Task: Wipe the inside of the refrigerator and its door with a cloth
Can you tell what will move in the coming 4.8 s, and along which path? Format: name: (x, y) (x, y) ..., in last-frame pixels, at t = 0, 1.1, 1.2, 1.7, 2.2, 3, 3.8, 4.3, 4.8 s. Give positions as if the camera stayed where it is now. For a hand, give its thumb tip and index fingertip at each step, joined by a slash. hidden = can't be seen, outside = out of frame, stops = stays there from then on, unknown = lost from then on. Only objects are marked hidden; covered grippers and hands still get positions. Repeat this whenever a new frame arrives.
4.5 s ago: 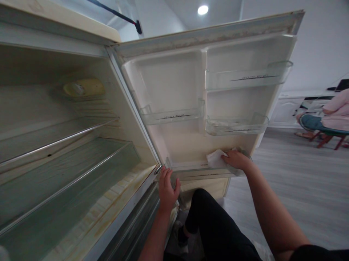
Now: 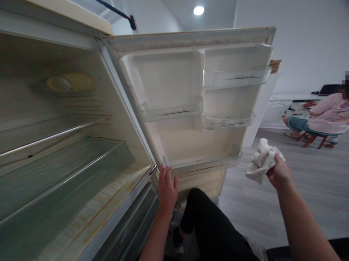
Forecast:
white cleaning cloth: (263, 160) (228, 153) (227, 151) (213, 154) (182, 170) (178, 168) (226, 149) (224, 151) (235, 149)
left hand: (176, 177)/(171, 168) (177, 176)/(174, 166) (178, 175)/(174, 166) (177, 176)/(174, 166) (169, 186)/(162, 177) (176, 177)/(172, 165) (181, 176)/(176, 165) stops
right hand: (273, 152)/(264, 152) (232, 148)/(232, 145) (231, 147)/(232, 145) (203, 163)/(206, 157) (165, 172)/(167, 170) (175, 176)/(178, 169) (222, 150)/(222, 147) (219, 160)/(223, 150) (231, 150)/(228, 150)

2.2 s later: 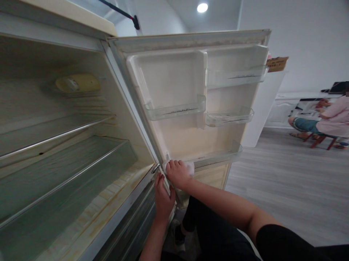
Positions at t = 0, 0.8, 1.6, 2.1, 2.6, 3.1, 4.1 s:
white cleaning cloth: (184, 169) (180, 167) (229, 149) (227, 151) (238, 149) (233, 158) hidden
left hand: (171, 185)/(164, 175) (178, 176)/(174, 164) (184, 175)/(179, 164) (183, 174)/(178, 164) (183, 175)/(178, 165) (184, 174)/(178, 165) (181, 175)/(176, 165)
right hand: (168, 171)/(169, 168) (178, 175)/(180, 168) (224, 149)/(225, 147) (222, 160)/(226, 150) (234, 150)/(231, 150) (230, 154)/(223, 150) unknown

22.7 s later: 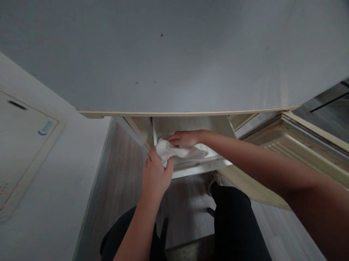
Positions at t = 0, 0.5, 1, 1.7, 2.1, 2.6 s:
white cleaning cloth: (179, 151) (162, 149) (175, 144) (190, 138) (191, 142) (185, 141)
right hand: (172, 144)/(171, 148) (165, 153)/(161, 136) unknown

